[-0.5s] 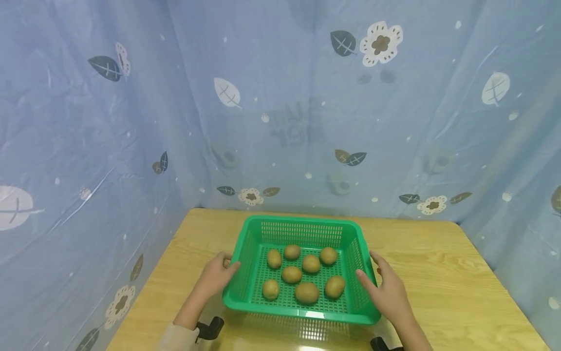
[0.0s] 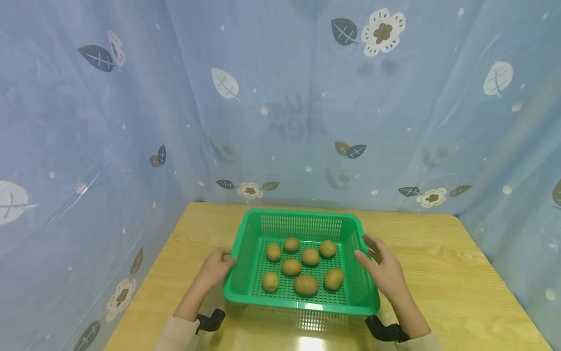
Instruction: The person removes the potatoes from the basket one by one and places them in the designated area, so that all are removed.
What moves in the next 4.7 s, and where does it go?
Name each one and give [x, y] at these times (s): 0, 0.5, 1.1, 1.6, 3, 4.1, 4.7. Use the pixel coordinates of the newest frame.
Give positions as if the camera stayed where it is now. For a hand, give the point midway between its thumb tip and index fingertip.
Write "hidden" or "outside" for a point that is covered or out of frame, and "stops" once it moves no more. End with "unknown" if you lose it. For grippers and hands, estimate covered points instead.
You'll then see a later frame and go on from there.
right hand: [363, 244] [356, 232] [340, 219] [330, 216] [330, 234] [329, 243] [327, 246]

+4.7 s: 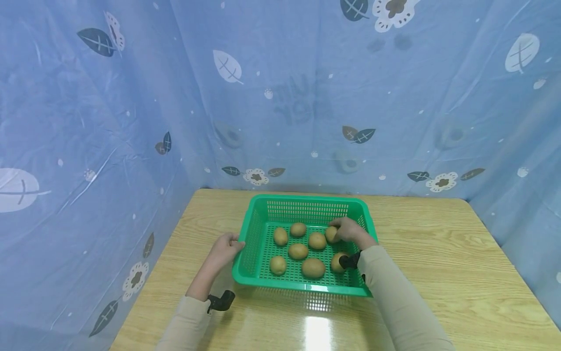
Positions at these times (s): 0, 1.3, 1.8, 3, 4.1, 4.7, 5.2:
brown potato: [333, 234] [332, 219] [328, 213] [374, 208] [389, 239] stops
right hand: [333, 233] [331, 217] [328, 210] [375, 204] [395, 234] [394, 238] [397, 238]

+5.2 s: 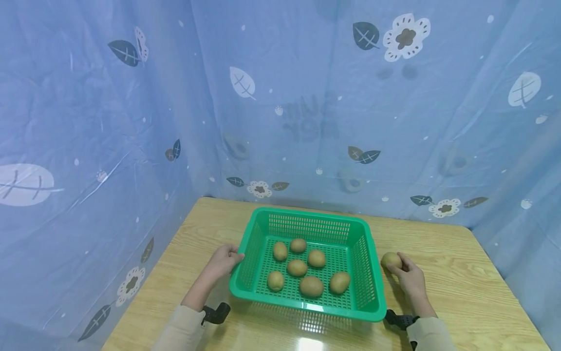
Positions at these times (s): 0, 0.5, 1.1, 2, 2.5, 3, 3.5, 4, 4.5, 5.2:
right hand: [398, 259] [401, 259] [409, 249] [399, 223] [377, 216] [349, 216] [330, 215] [327, 220] [323, 229] [319, 243]

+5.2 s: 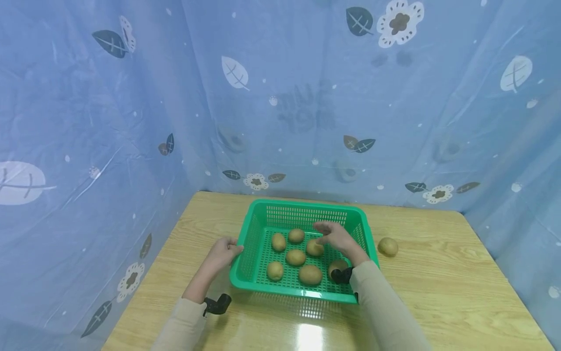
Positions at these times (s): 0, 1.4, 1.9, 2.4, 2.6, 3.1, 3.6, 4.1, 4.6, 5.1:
brown potato: [315, 248] [314, 249] [314, 243] [316, 228] [317, 224] [318, 216] [328, 212] [351, 209] [378, 211] [397, 224]
right hand: [316, 233] [313, 248] [314, 242] [316, 227] [316, 222] [318, 215] [330, 210] [354, 207] [380, 208] [401, 220]

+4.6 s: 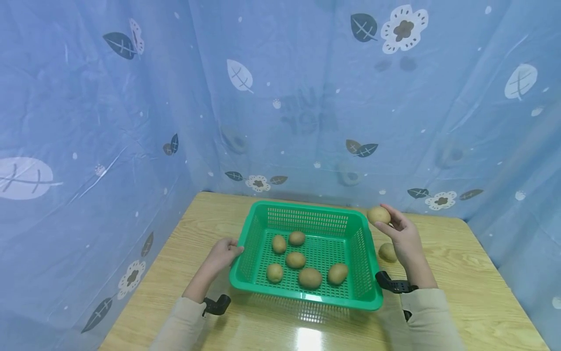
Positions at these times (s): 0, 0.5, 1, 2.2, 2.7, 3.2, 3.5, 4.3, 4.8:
brown potato: [379, 215] [398, 229] [409, 242] [411, 256] stops
right hand: [381, 213] [402, 225] [415, 238] [418, 252] [423, 252] [431, 252] [438, 241] [410, 211] [381, 205]

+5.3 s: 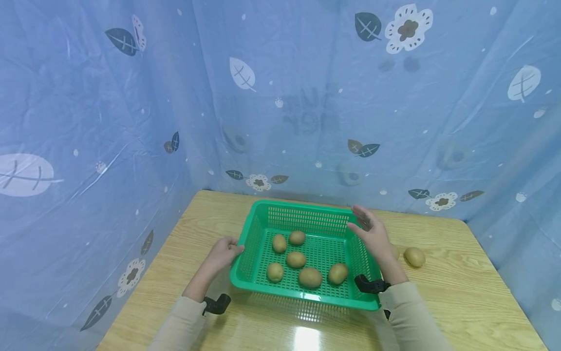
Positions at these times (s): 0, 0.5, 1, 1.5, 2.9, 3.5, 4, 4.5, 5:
brown potato: [337, 273] [337, 273] [337, 273] [337, 273] [338, 274] [337, 273] [332, 263] [330, 243] [335, 229]
right hand: [354, 215] [338, 226] [330, 246] [333, 260] [339, 273] [337, 273] [332, 262] [330, 243] [335, 226]

